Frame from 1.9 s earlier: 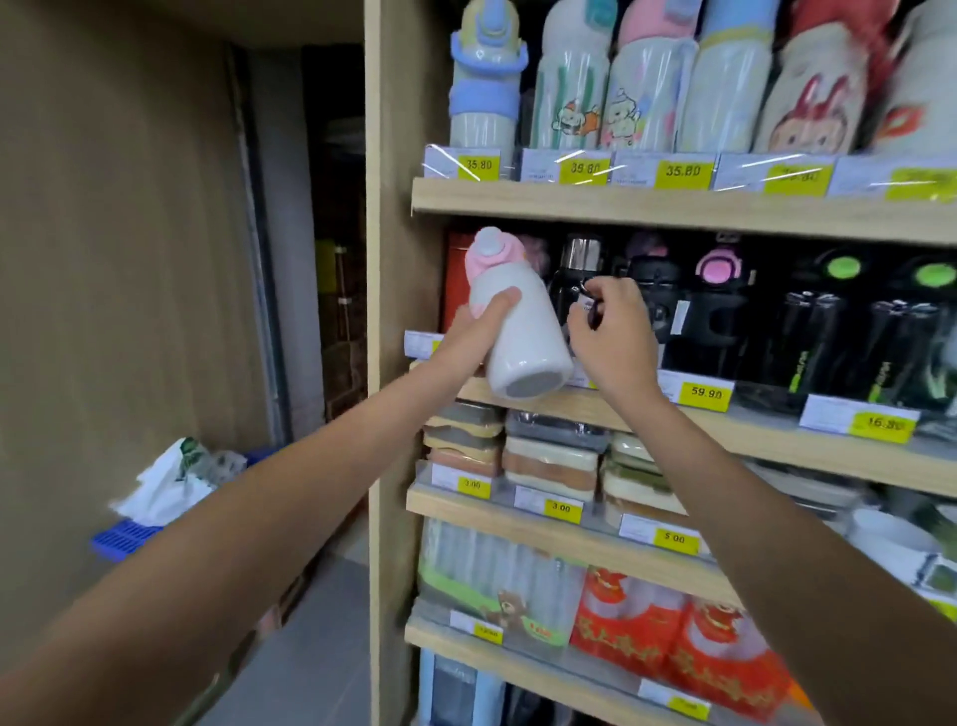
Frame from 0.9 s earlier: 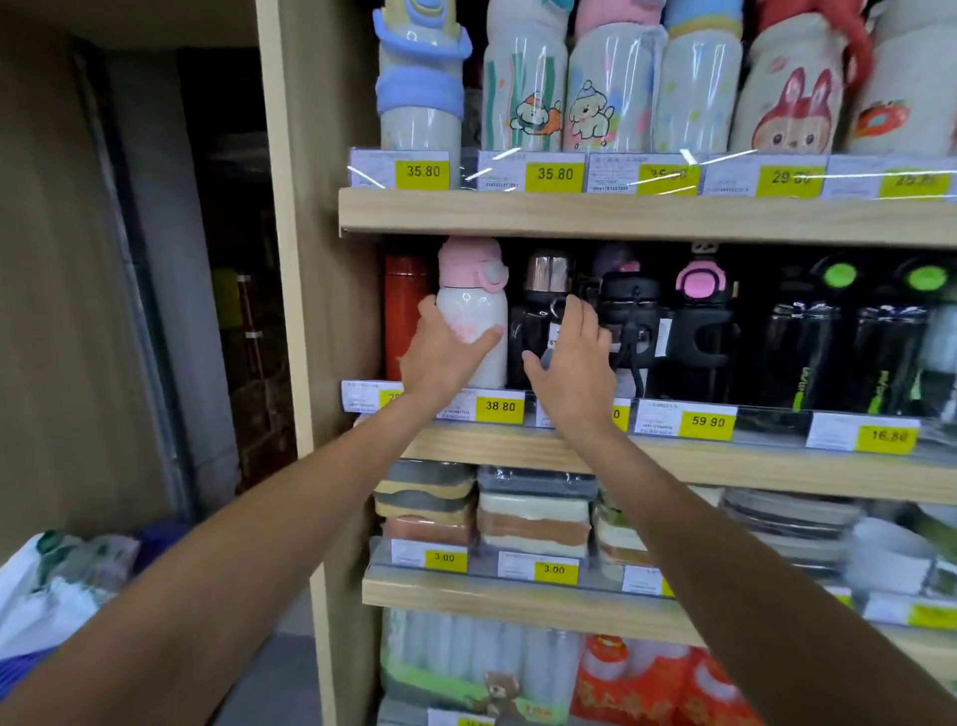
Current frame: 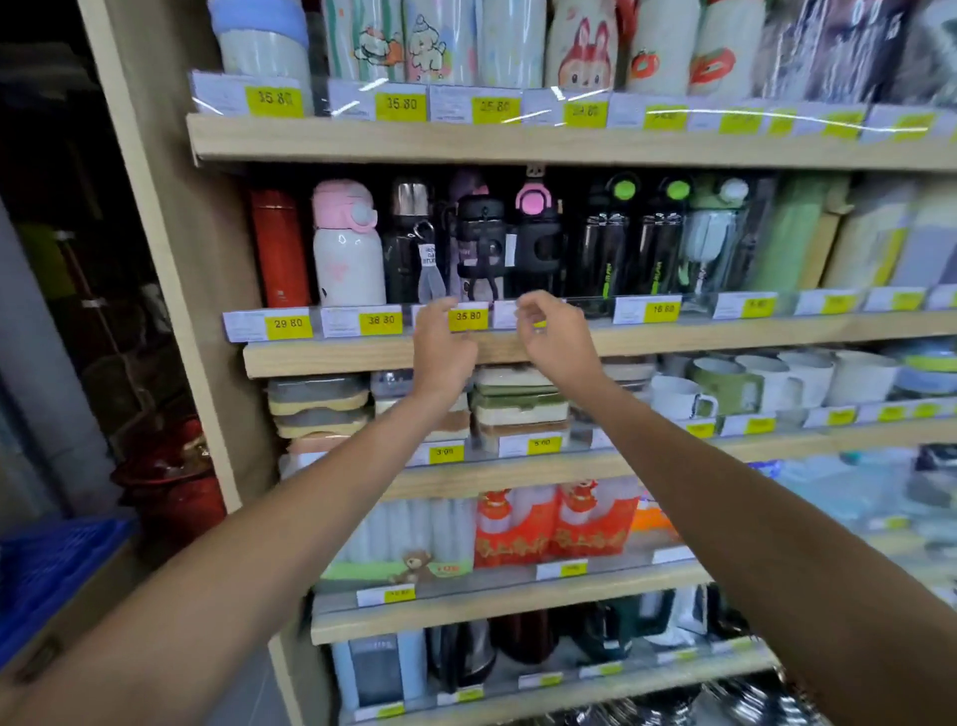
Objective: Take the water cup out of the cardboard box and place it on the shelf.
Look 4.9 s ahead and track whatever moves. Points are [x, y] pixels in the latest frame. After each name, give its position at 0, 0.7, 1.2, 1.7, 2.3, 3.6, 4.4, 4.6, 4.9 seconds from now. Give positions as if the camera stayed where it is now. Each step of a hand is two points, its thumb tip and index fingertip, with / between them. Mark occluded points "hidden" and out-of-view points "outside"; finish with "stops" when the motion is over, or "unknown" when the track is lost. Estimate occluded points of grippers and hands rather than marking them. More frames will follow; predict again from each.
left hand: [465, 334]/[454, 303] outside/[932, 541] outside outside outside outside outside outside outside
right hand: [522, 321]/[515, 312] outside outside outside outside outside outside outside outside

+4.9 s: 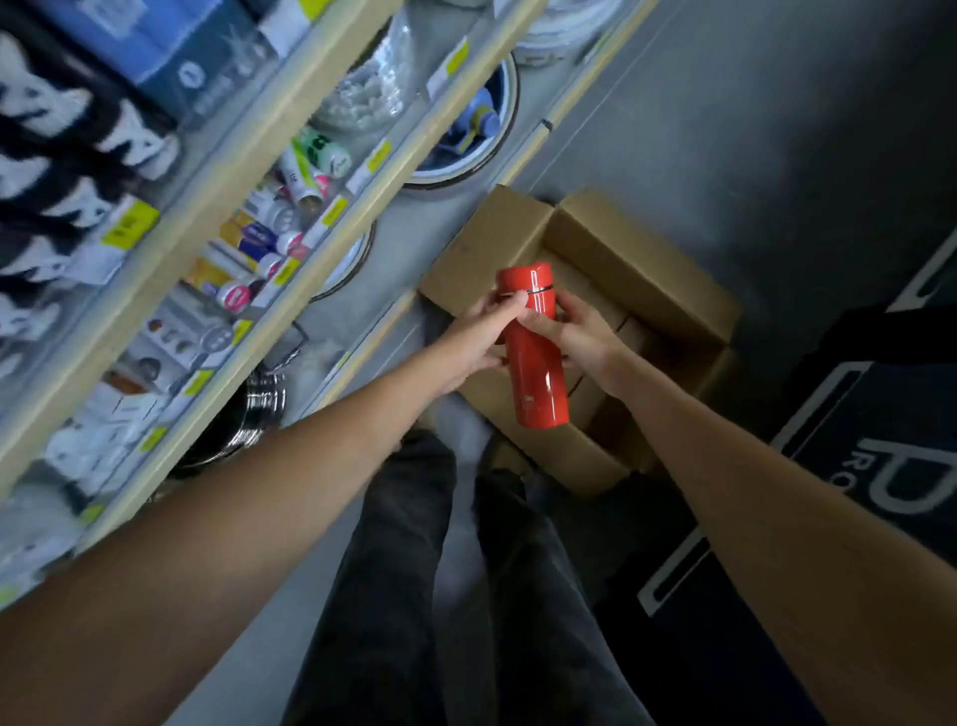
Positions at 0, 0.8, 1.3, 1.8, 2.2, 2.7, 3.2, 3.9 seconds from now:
red thermos cup: [534, 347] outside outside outside outside hidden hidden hidden
left hand: [524, 293]/[520, 292] outside unknown
right hand: [518, 312]/[527, 301] outside outside outside outside unknown

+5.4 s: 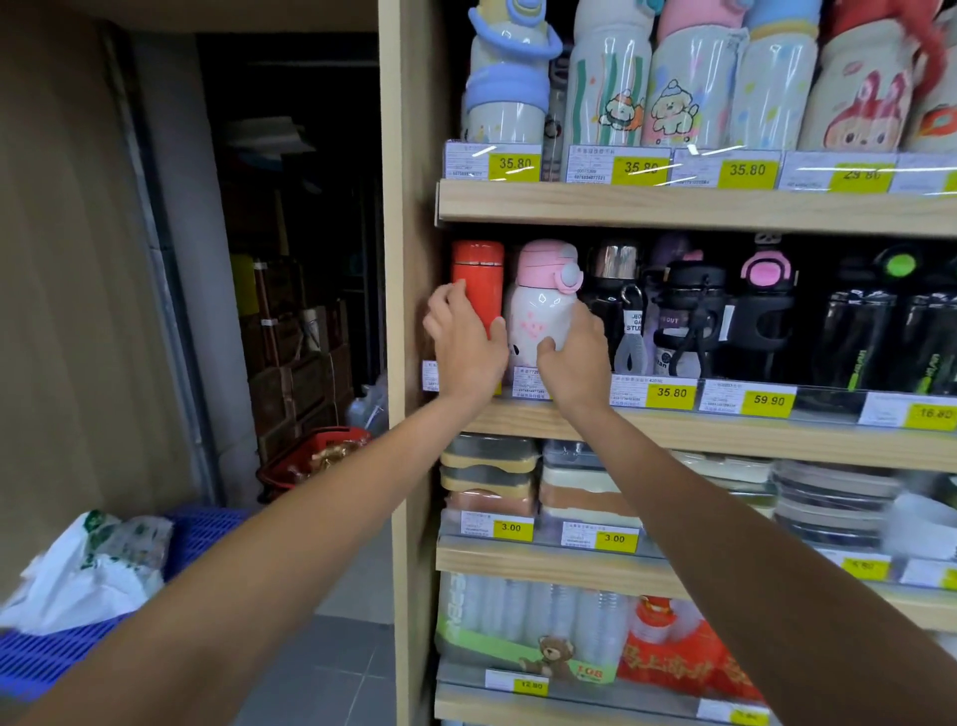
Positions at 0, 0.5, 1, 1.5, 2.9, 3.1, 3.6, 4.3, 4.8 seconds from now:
left hand: [492, 319]/[459, 285] [525, 334]/[523, 320] [513, 345]/[528, 338] [520, 347]/[523, 337] [595, 343]/[597, 326] [594, 342]/[587, 321] [596, 344]/[585, 322] [599, 349]/[588, 333] [612, 310]/[620, 290]
right hand: [553, 339]/[571, 308] [557, 347]/[561, 325] [557, 338]/[559, 327] [556, 339]/[554, 336] [630, 340]/[626, 328] [637, 338]/[643, 313] [653, 335]/[645, 313] [638, 341]/[633, 320] [662, 322]/[640, 308]

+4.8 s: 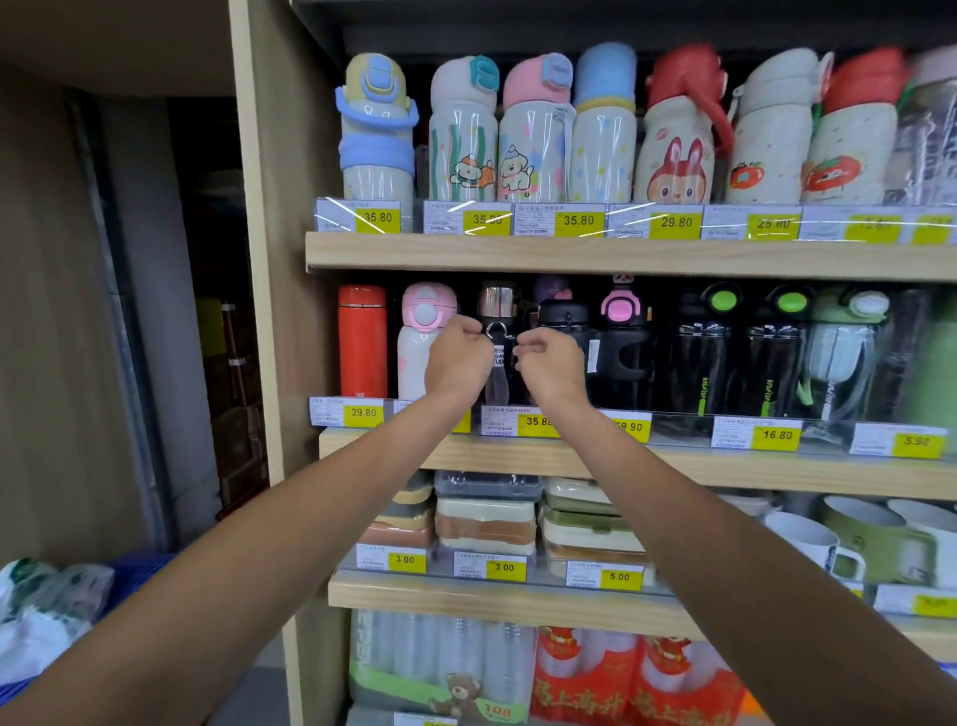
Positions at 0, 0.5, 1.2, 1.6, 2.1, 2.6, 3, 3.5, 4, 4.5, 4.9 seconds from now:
left hand: [476, 345]/[486, 327] [402, 193]/[408, 176] [362, 165]/[357, 150] [346, 186]/[346, 141] [343, 193]/[342, 161] [420, 169]/[437, 142] [414, 184]/[416, 171] [415, 187]/[432, 183] [418, 191]/[436, 175] [494, 177]/[512, 166] [501, 183]/[513, 173]
right hand: [524, 356]/[506, 343] [470, 201]/[444, 189] [389, 167]/[395, 161] [401, 181]/[394, 177] [402, 179]/[400, 144] [472, 169]/[463, 152] [463, 175]/[458, 146] [460, 175]/[463, 142] [468, 172]/[465, 142] [544, 168]/[553, 147] [550, 171]/[544, 158]

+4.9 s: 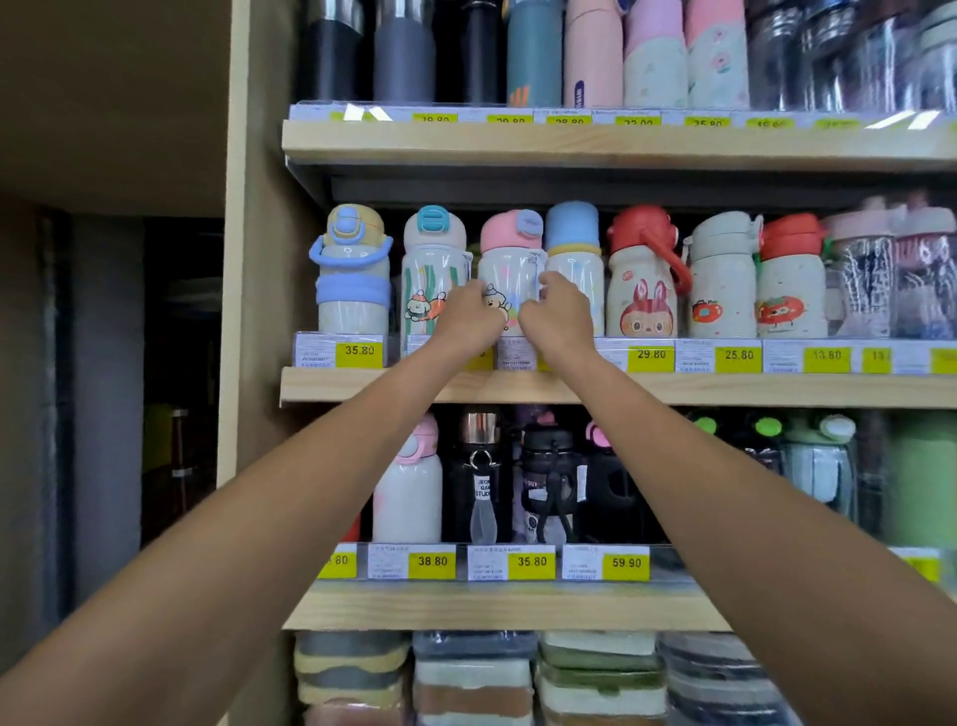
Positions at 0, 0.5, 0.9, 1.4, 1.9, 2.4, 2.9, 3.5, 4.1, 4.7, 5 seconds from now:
cartoon bottle with pink lid and lavender latch: [511, 274] [517, 275] [517, 278] [511, 275] [500, 275] [539, 263] stops
dotted bottle with blue cup lid: [576, 265] [576, 265] [576, 265] [576, 265] [576, 265] [573, 269] [572, 264] [572, 263] [570, 277] stops
left hand: [484, 318]/[497, 310] [485, 325]/[503, 317] [485, 323]/[498, 318] [483, 323]/[497, 321] [484, 323]/[497, 312] [565, 316]/[568, 274] [558, 320]/[554, 283] [561, 313]/[561, 275] [590, 221]/[569, 203] [605, 217]/[555, 205] [603, 212]/[558, 207]
right hand: [531, 307]/[524, 295] [530, 304]/[530, 302] [531, 296]/[529, 301] [533, 291]/[528, 303] [534, 301]/[527, 319] [609, 312]/[597, 301] [601, 316]/[588, 299] [597, 311]/[593, 287] [630, 224]/[652, 197] [614, 235]/[647, 202] [624, 227]/[649, 201]

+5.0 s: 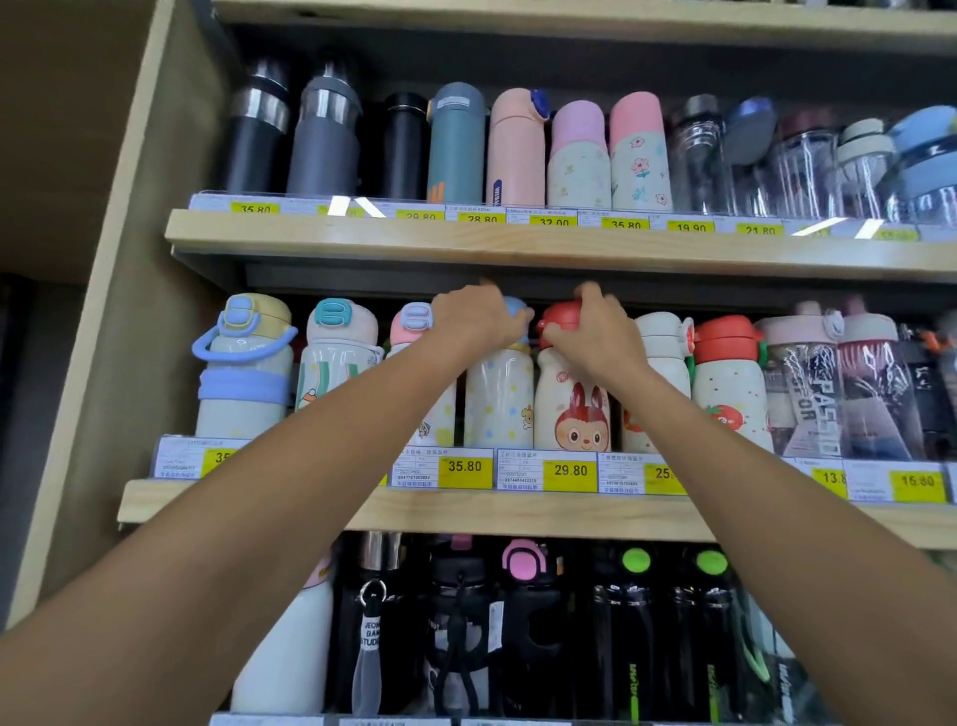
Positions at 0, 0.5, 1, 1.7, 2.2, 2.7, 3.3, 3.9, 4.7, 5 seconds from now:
left hand: [526, 307]/[484, 300] [526, 299]/[490, 301] [525, 293]/[493, 298] [545, 334]/[504, 311] [520, 304]/[522, 283] [513, 306]/[505, 274] [512, 304]/[503, 277] [493, 306]/[463, 278] [485, 340]/[457, 307] [502, 359]/[462, 324]
right hand: [546, 324]/[575, 298] [544, 321]/[572, 292] [547, 310]/[566, 292] [549, 309]/[561, 282] [547, 308]/[564, 281] [553, 325]/[562, 297] [528, 297]/[512, 300] [516, 296]/[518, 315] [511, 298]/[523, 315] [502, 302]/[518, 317]

